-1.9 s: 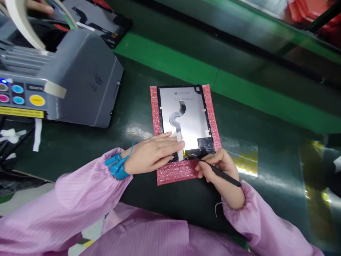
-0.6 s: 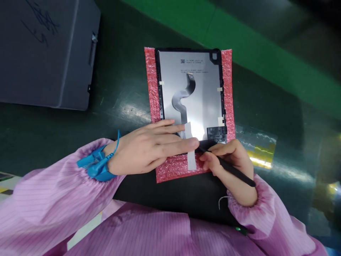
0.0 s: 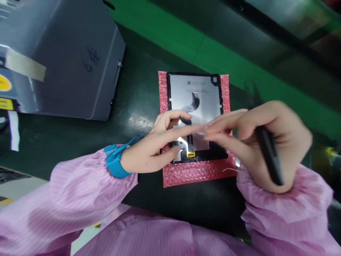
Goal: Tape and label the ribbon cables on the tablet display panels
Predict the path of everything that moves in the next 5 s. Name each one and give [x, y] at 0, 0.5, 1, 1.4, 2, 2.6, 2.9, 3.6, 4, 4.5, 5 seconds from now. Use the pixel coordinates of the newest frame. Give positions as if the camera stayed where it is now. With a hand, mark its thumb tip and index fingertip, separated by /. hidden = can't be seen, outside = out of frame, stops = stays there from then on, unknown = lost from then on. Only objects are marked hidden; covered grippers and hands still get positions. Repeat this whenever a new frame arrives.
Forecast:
black tweezers: [266, 146] [205, 108] [202, 104] [243, 103] [298, 182] [310, 161] [316, 178] [299, 184] [305, 182] [297, 181] [306, 181]
tablet display panel: [196, 114] [181, 111] [184, 111] [197, 115] [259, 26] outside outside outside outside outside outside
red bubble wrap bag: [196, 129] [196, 129] [196, 129] [196, 129] [240, 44] [283, 10] [283, 10] [283, 10] [283, 10] outside outside
clear film with yellow tape pieces: hidden hidden hidden hidden [249, 160] [233, 149] [225, 150] [227, 152] [220, 150] stops
white tape strip: [206, 135] [181, 121] [179, 116] outside stops
left hand: [176, 143]/[202, 128] [159, 129]/[178, 123] [168, 134]/[182, 128] [176, 174]/[197, 164] [241, 80]/[249, 55] [223, 156]/[237, 146] [223, 152]/[237, 144] [223, 150]/[238, 145] [216, 58]/[223, 58] [186, 23]/[195, 22] [179, 25]/[190, 1]
right hand: [213, 134]/[245, 144] [175, 115]/[199, 111] [175, 109]/[199, 104] [222, 101]/[236, 101] [275, 175]/[283, 170] [301, 148]/[286, 138] [314, 164]/[295, 160] [283, 166]/[278, 176] [297, 167]/[286, 180] [286, 168]/[279, 183] [299, 166]/[287, 181]

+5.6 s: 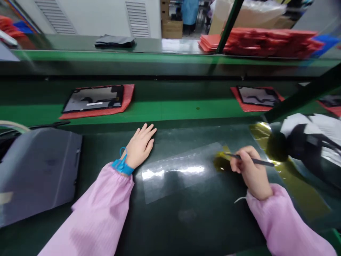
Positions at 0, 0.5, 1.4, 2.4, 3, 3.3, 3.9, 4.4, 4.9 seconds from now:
black tweezers: [249, 159] [212, 147] [152, 127] [185, 184] [187, 178] [180, 178] [175, 184] [178, 180] [175, 184]
tablet display panel: [258, 96] [221, 101] [144, 113] [154, 155] [154, 152] [155, 150] stops
red bubble wrap bag: [257, 100] [221, 105] [150, 116] [156, 158] [153, 153] stops
left hand: [152, 139]/[157, 129] [153, 145]/[157, 136] [146, 116]/[150, 119] [138, 182]/[153, 170] [147, 189]/[161, 179] [153, 197]/[161, 178] [152, 193]/[159, 185] [147, 187]/[158, 195] [147, 189]/[156, 198]

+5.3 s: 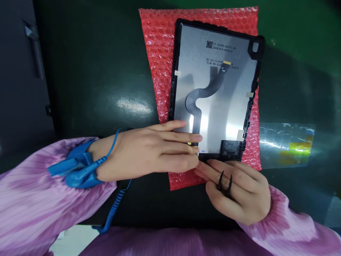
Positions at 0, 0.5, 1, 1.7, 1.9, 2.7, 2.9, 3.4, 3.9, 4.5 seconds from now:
black tweezers: [224, 186] [215, 181] [266, 188] [246, 186] [245, 185] [243, 184] [242, 184] [265, 178] [311, 200] hidden
tablet display panel: [215, 91] [216, 95] [212, 98] [213, 96] [212, 96] [212, 94] [213, 93] [211, 103] stops
white tape strip: hidden hidden hidden hidden hidden hidden hidden hidden outside [199, 109]
left hand: [180, 158]/[196, 169] [182, 163]/[199, 164] [177, 167]/[195, 165] [175, 166]/[197, 157] [175, 166]/[194, 158] [177, 169]/[190, 165] [179, 171]/[192, 162] [171, 183]/[191, 151] unknown
right hand: [212, 179]/[208, 193] [205, 174]/[199, 182] [268, 180]/[249, 174] [224, 179]/[242, 187] [222, 179]/[239, 187] [220, 176]/[235, 184] [219, 176]/[235, 183] [259, 168]/[264, 179] [332, 198]/[297, 189] unknown

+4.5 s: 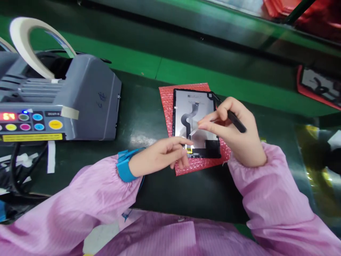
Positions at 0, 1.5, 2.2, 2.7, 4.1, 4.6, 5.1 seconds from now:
black tweezers: [230, 114] [265, 156] [321, 84] hidden [279, 70] [233, 163] [252, 154]
tablet display panel: [196, 123] [213, 84] [142, 35] stops
red bubble wrap bag: [194, 127] [214, 88] [142, 40] stops
tablet display panel: [321, 86] [321, 86] [313, 61] [296, 64] [237, 64] [186, 129] [215, 140]
red bubble wrap bag: [319, 90] [319, 90] [316, 64] [295, 68] [182, 125] [187, 132] [219, 143]
clear film with yellow tape pieces: hidden [238, 143] [239, 134] [258, 141] stops
white tape strip: [193, 129] [138, 41] stops
left hand: [186, 150]/[194, 148] [207, 118]/[213, 108] [223, 153]/[234, 138] [232, 145]/[240, 137] [171, 127]/[172, 120] [168, 126]/[172, 119] [198, 140]/[193, 125]
right hand: [193, 129]/[220, 127] [249, 158]/[251, 155] [301, 91]/[306, 99] [294, 86]/[300, 93] [249, 83]/[245, 79] [215, 166]/[216, 165] [246, 152]/[242, 150]

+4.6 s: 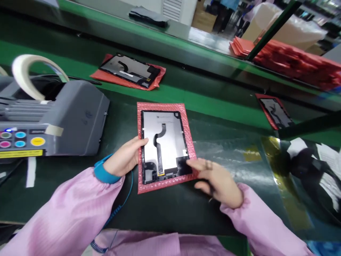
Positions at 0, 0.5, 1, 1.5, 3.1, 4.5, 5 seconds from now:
black tweezers: [209, 174] [227, 165] [257, 161] [262, 165] [215, 199] [232, 201] [225, 175]
tablet display panel: [165, 144] [190, 153] [197, 155] [192, 155] [189, 152] [190, 155] [190, 155]
red bubble wrap bag: [166, 147] [195, 155] [200, 155] [194, 154] [187, 149] stops
white tape strip: [31, 172] hidden hidden hidden hidden hidden [195, 167]
left hand: [152, 141]/[156, 134] [177, 154]/[175, 140] [178, 170]/[179, 144] [182, 188]/[187, 169] [179, 192]/[185, 188] unknown
right hand: [195, 178]/[195, 177] [222, 164]/[220, 162] [245, 152]/[247, 156] [248, 156]/[253, 164] [197, 192]/[204, 198] [221, 189]/[217, 187] [198, 174]/[219, 174]

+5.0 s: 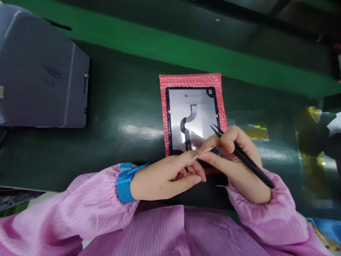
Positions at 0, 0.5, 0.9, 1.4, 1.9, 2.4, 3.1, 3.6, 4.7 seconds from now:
black tweezers: [242, 156] [211, 129] [206, 128] [205, 130] [208, 154] [238, 139] [269, 165] [225, 150] [282, 148]
tablet display panel: [193, 122] [190, 125] [187, 122] [187, 122] [188, 121] [191, 120] [155, 21] outside outside
red bubble wrap bag: [193, 119] [193, 119] [193, 119] [193, 119] [193, 119] [193, 120] [160, 24] outside outside
clear film with yellow tape pieces: [248, 126] [248, 126] [248, 126] [248, 126] [248, 126] [248, 126] [257, 146] [212, 130] [206, 130]
white tape strip: [200, 154] [181, 124] [175, 122] [175, 121] [178, 123] [151, 0] stops
left hand: [196, 177]/[213, 169] [170, 144]/[179, 135] [168, 139]/[175, 134] [161, 137]/[182, 133] [161, 131]/[180, 126] [179, 180]/[197, 160] [170, 63]/[169, 50] [199, 133]/[213, 126] [193, 153]/[209, 141]
right hand: [203, 153]/[233, 153] [182, 130]/[203, 129] [179, 125]/[200, 128] [180, 127]/[200, 130] [194, 156]/[196, 159] [222, 137]/[233, 138] [254, 159]/[257, 163] [212, 146]/[217, 147] [265, 133]/[266, 144]

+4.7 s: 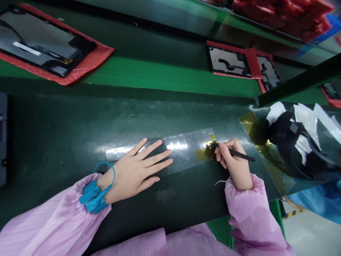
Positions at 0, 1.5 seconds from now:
black tweezers: [234, 153] [175, 125]
tablet display panel: [229, 61] [153, 91]
red bubble wrap bag: [234, 60] [188, 99]
right hand: [219, 143]/[224, 150] [176, 118]/[171, 125]

